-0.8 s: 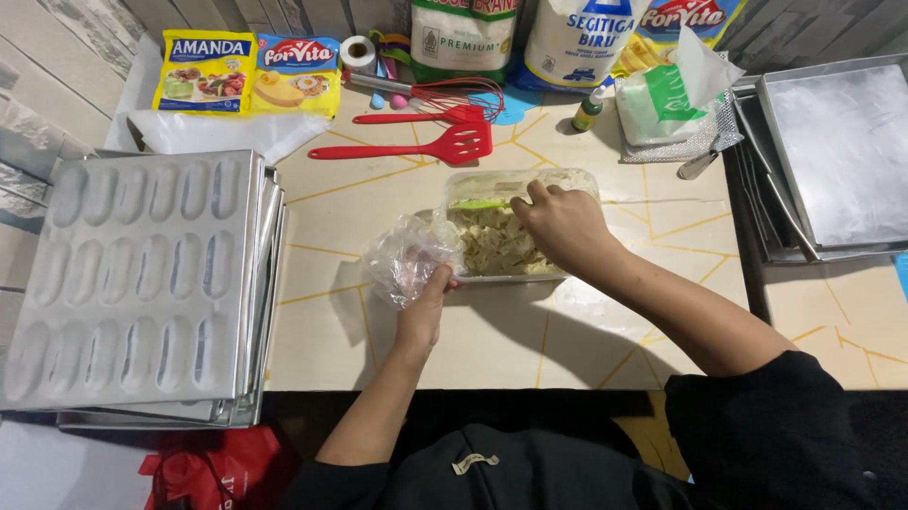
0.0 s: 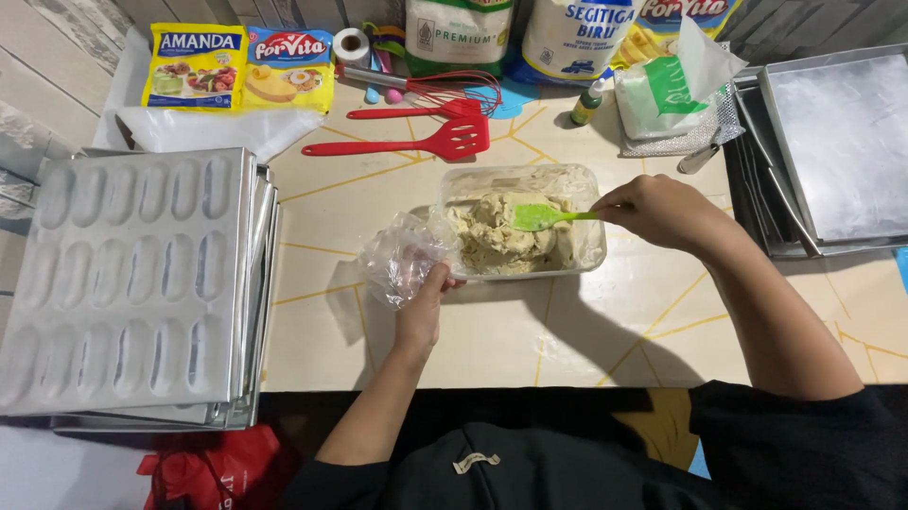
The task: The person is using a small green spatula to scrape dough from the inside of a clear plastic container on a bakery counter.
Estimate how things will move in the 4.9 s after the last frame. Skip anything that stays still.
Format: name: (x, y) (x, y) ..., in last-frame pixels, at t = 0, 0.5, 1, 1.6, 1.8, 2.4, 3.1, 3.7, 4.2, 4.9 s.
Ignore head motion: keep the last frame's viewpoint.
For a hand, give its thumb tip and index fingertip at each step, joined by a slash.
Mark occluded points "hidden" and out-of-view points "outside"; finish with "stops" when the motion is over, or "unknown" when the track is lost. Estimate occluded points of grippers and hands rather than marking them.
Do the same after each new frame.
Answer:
small green spatula: (556, 217) (551, 208) (539, 232) (583, 238) (563, 256) (518, 236) (521, 240) (548, 256) (513, 251) (565, 197)
left hand: (451, 277)/(448, 288) (449, 275)/(436, 257) (451, 280)/(452, 285) (449, 263)/(448, 283) (448, 265)/(434, 249) (450, 271)/(439, 260) (445, 270)/(443, 262) (446, 276)/(429, 256) (447, 267)/(439, 253) (447, 268)/(430, 246)
right hand: (602, 214)/(596, 209) (604, 235)/(588, 222) (587, 248)/(574, 236) (638, 233)/(630, 230) (597, 245)/(597, 242) (558, 228)/(561, 228) (567, 224)/(575, 224) (572, 241)/(576, 236) (551, 237)/(551, 232) (624, 202)/(622, 198)

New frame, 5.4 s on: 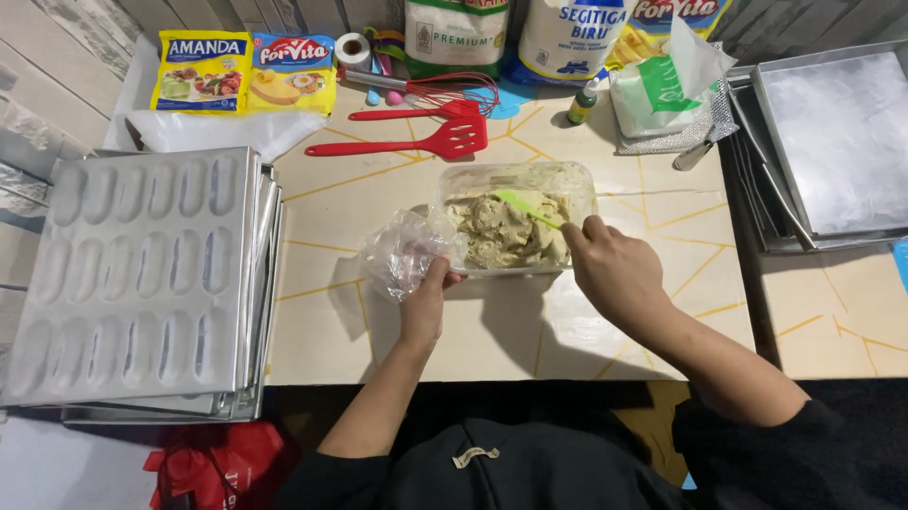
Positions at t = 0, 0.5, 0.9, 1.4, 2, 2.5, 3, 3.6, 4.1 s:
small green spatula: (533, 211) (554, 231) (527, 219) (526, 199) (514, 229) (526, 222) (570, 186) (555, 210) (563, 173)
left hand: (449, 271)/(456, 279) (449, 264)/(445, 254) (445, 271)/(437, 253) (446, 274)/(453, 280) (451, 271)/(459, 281) (449, 272)/(456, 283) (452, 266)/(453, 267) (449, 278)/(443, 266) (430, 275)/(392, 237)
right hand: (588, 252)/(575, 241) (621, 239)/(615, 232) (580, 221)/(580, 225) (579, 210)/(576, 212) (568, 255)/(548, 244) (574, 229)/(566, 224) (626, 199)/(617, 196) (620, 225)/(608, 221) (598, 127)/(602, 152)

